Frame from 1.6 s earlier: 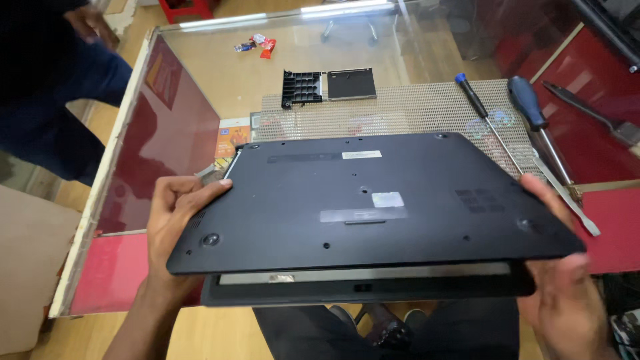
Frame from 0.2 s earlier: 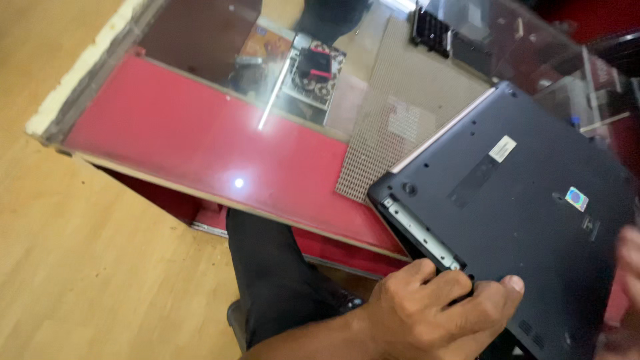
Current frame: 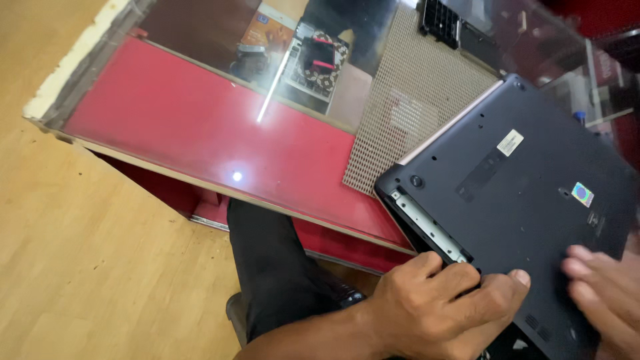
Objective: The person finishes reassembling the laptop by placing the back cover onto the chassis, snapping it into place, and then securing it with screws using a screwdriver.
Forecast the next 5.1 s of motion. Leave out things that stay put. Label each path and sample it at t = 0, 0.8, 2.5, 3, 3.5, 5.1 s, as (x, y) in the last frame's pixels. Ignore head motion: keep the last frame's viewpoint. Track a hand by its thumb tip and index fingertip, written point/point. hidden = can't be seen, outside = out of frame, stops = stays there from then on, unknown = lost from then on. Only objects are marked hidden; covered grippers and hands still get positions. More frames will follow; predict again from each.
black laptop: (530, 210) (545, 219) (576, 169) (639, 181) (441, 153) (493, 180)
left hand: (526, 292)/(522, 280) (390, 182)/(411, 176) unknown
right hand: (583, 337)/(566, 292) (598, 337)/(575, 273) outside outside outside (536, 87)/(526, 125)

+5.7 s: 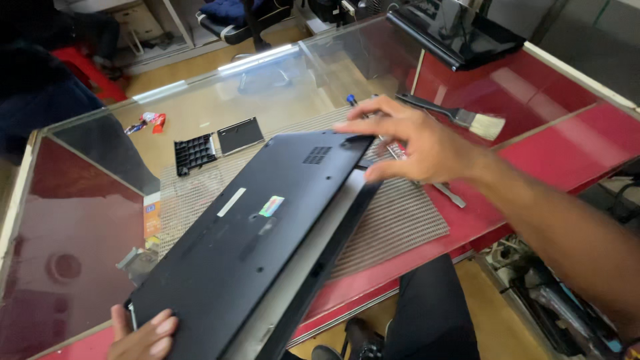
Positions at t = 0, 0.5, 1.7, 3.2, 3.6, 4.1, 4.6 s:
black laptop: (255, 235) (266, 218) (264, 234) (308, 239) (326, 233) (325, 227) (324, 224)
right hand: (366, 170)/(341, 131) (357, 147)/(348, 138) (351, 147)/(321, 119) (351, 251)/(364, 175) (358, 245)/(369, 173) (360, 247)/(369, 176) (385, 293)/(372, 262)

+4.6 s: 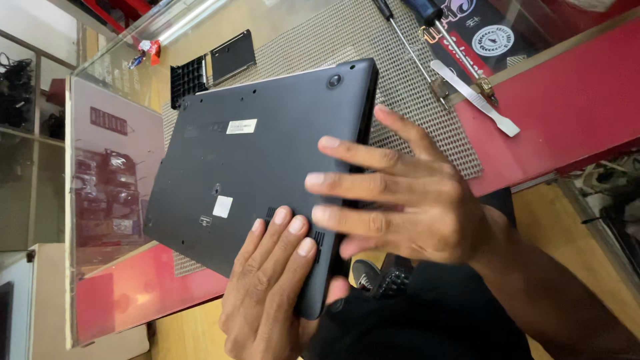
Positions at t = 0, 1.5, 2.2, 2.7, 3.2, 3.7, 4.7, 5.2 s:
black laptop: (250, 180) (229, 185) (123, 230) (16, 279) (42, 278) (64, 276) (155, 210) (167, 200)
left hand: (342, 286)/(313, 249) (245, 307)/(225, 278) outside/(150, 327) outside/(89, 337) outside/(115, 343) outside/(124, 352) (136, 280)/(144, 247) (192, 302)/(194, 259)
right hand: (335, 263)/(316, 226) (303, 274)/(268, 177) (255, 306)/(327, 99) outside/(117, 280) outside/(155, 287) (214, 334)/(194, 278) (334, 233)/(310, 212) (360, 198)/(340, 186)

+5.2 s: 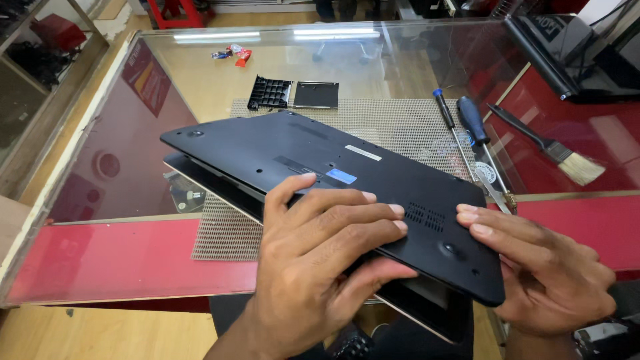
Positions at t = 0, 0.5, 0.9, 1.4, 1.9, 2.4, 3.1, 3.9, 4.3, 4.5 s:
black laptop: (340, 185) (355, 179) (354, 184) (368, 203) (385, 175) (359, 172) (316, 181) (309, 178) stops
flat metal pry tool: (487, 183) (487, 183) (487, 183) (487, 183) (487, 183) (487, 183) (496, 195) (502, 208) (518, 241) (525, 253)
left hand: (413, 266)/(403, 236) (434, 269)/(424, 239) (417, 266)/(418, 225) (401, 284)/(411, 242) (409, 271)/(407, 212) (402, 224)/(406, 195) (380, 210)/(387, 210) (339, 211)/(354, 204) (361, 202)/(370, 207) (362, 196)/(372, 201)
right hand: (499, 241)/(474, 228) (453, 307)/(433, 242) (431, 306)/(436, 255) (447, 329)/(419, 310) (471, 301)/(439, 284) (432, 264)/(414, 236) (507, 221)/(519, 218) (518, 237)/(511, 218) (516, 282)/(529, 251) (538, 278)/(536, 254)

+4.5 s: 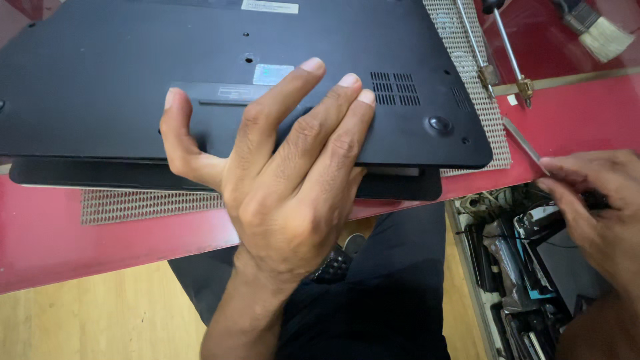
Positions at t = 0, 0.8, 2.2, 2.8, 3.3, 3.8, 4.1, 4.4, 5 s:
black laptop: (245, 70) (266, 67) (271, 88) (273, 79) (271, 97) (253, 91) (294, 82) (311, 81) (311, 81)
flat metal pry tool: (538, 160) (528, 250) hidden (503, 241) (495, 249) (474, 263) (514, 260) (484, 148) (452, 31)
left hand: (353, 101)/(369, 110) (355, 133)/(379, 106) (403, 152)/(414, 133) (409, 153)/(424, 126) (121, 162)/(126, 118) (89, 191)/(122, 130) (336, 170)/(362, 119) (353, 173)/(373, 122) (343, 177)/(370, 127)
right hand: (546, 187)/(549, 160) (490, 249)/(503, 238) (558, 217)/(548, 212) (471, 165)/(459, 176) (462, 197)/(456, 166) (460, 203)/(438, 197) (494, 203)/(470, 190) (507, 131)/(545, 102) (467, 52)/(463, 61)

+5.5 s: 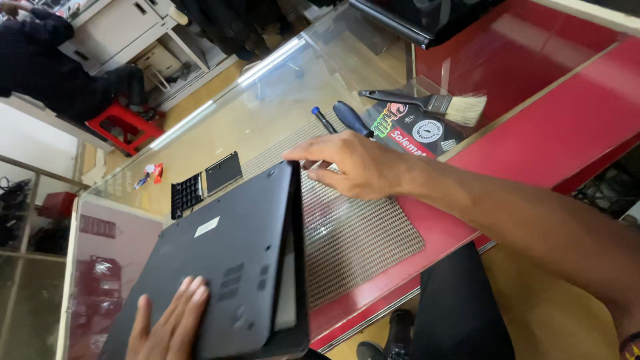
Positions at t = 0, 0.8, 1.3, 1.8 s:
black laptop: (205, 270) (192, 296) (175, 303) (172, 304)
left hand: (211, 350)/(203, 295) outside/(181, 334) outside/(177, 333) outside/(180, 325)
right hand: (313, 182)/(286, 161) (284, 208)/(262, 204) (284, 218)/(263, 195) (297, 224)/(287, 206)

